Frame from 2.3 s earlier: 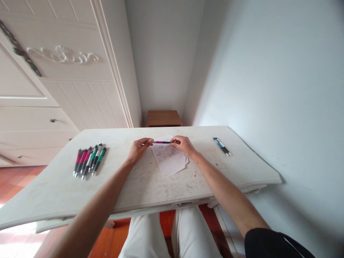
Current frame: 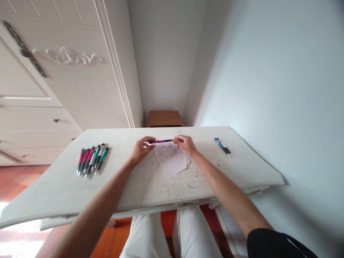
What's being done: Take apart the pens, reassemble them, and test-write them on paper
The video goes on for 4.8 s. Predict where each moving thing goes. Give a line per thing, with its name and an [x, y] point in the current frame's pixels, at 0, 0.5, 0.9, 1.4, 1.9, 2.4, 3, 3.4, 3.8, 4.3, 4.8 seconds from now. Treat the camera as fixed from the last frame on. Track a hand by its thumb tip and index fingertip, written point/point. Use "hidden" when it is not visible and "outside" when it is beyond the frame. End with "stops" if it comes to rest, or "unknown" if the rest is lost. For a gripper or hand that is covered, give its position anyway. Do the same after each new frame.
magenta pen with black grip: [161, 141] [162, 140] [163, 141] [163, 141] [163, 140] [163, 140] [161, 143] [161, 149] [163, 153] [165, 155] [165, 154]
left hand: [157, 144]/[155, 140] [154, 141]/[155, 142] [157, 144]/[155, 143] [153, 142]/[152, 144] [154, 140]/[154, 146] [157, 143]/[156, 140] [153, 139]/[154, 142] [151, 136]/[152, 145] [156, 139]/[158, 146] [160, 141]/[162, 144] [162, 143]/[163, 146]
right hand: [172, 139]/[173, 143] [173, 139]/[174, 141] [174, 139]/[175, 142] [172, 139]/[174, 146] [173, 137]/[175, 145] [175, 136]/[178, 144] [178, 132]/[176, 137] [171, 139]/[171, 141] [168, 140]/[171, 146] [162, 154]/[160, 140] [162, 154]/[161, 138]

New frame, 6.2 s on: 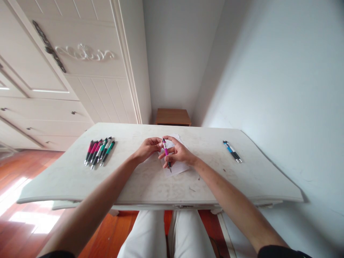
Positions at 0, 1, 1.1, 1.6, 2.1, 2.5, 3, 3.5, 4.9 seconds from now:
magenta pen with black grip: [167, 154] [167, 153] [167, 153] [167, 153] [168, 154] [168, 154] [169, 149] [177, 141] [171, 148]
right hand: [166, 160]/[163, 139] [164, 159]/[164, 136] [164, 159]/[164, 137] [164, 158]/[164, 138] [164, 159]/[164, 139] [164, 159]/[164, 139] [166, 154]/[167, 134] [171, 147]/[176, 140] [166, 157]/[170, 149]

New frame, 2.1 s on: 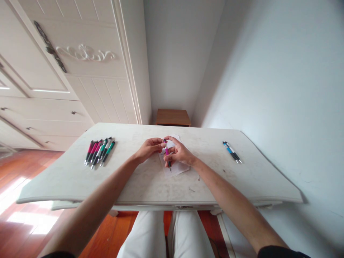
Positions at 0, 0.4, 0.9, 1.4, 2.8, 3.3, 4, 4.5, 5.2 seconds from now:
magenta pen with black grip: [168, 154] [168, 154] [169, 150] [177, 142] [171, 148] [173, 146] [175, 144] [176, 145] [179, 142]
right hand: [165, 159]/[164, 140] [165, 160]/[164, 140] [166, 154]/[168, 135] [171, 148]/[176, 141] [166, 157]/[170, 149] [168, 155]/[172, 147] [170, 150]/[175, 145] [170, 151]/[175, 145] [173, 148]/[178, 143]

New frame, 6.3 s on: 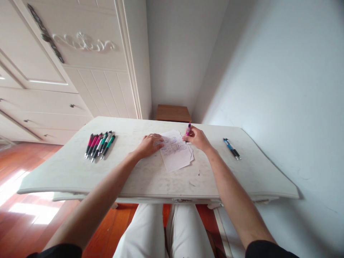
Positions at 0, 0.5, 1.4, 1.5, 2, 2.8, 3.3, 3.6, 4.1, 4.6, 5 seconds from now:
magenta pen with black grip: [188, 133] [188, 133] [188, 133] [187, 133] [188, 133] [181, 132] [181, 131] [180, 131] [185, 129] [185, 131] [184, 133]
right hand: [182, 137]/[187, 135] [182, 137]/[187, 133] [181, 137]/[186, 133] [181, 137]/[186, 134] [181, 138]/[187, 134] [175, 132]/[181, 132] [174, 132]/[179, 132] [174, 132]/[179, 132] [178, 129]/[183, 129] [180, 130]/[187, 122] [179, 132]/[187, 120]

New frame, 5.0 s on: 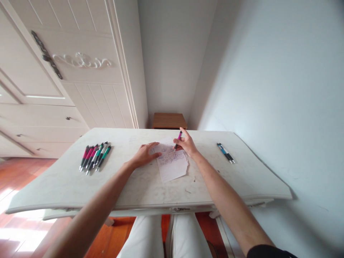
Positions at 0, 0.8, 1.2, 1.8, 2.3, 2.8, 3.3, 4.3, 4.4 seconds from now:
magenta pen with black grip: [178, 140] [179, 142] [189, 143] [234, 150] [228, 152] [223, 155] stops
right hand: [173, 140]/[181, 128] [173, 141]/[180, 129] [180, 139]/[181, 131] [225, 146]/[226, 149] unknown

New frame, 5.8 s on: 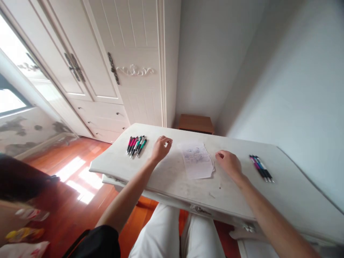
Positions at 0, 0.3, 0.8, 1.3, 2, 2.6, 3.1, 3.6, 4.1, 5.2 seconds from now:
green pen with black grip: [142, 147] [142, 147] [141, 148] [143, 147] [168, 147] [183, 141] [199, 144] [205, 142] stops
left hand: [171, 142]/[173, 142] [146, 146]/[146, 145] [142, 151]/[142, 150] [139, 153]/[138, 150] [165, 144]/[163, 139] [184, 138]/[182, 134] [203, 137]/[202, 133] [197, 151]/[199, 146] [196, 145]/[198, 142] [195, 142]/[194, 142]
right hand: [218, 154]/[217, 157] [218, 155]/[217, 156] [218, 156]/[217, 156] [219, 156]/[217, 156] [219, 156]/[216, 156] [218, 156]/[216, 156] [203, 150]/[203, 145] [206, 141]/[204, 142] [220, 136]/[211, 141] [217, 138]/[218, 150]

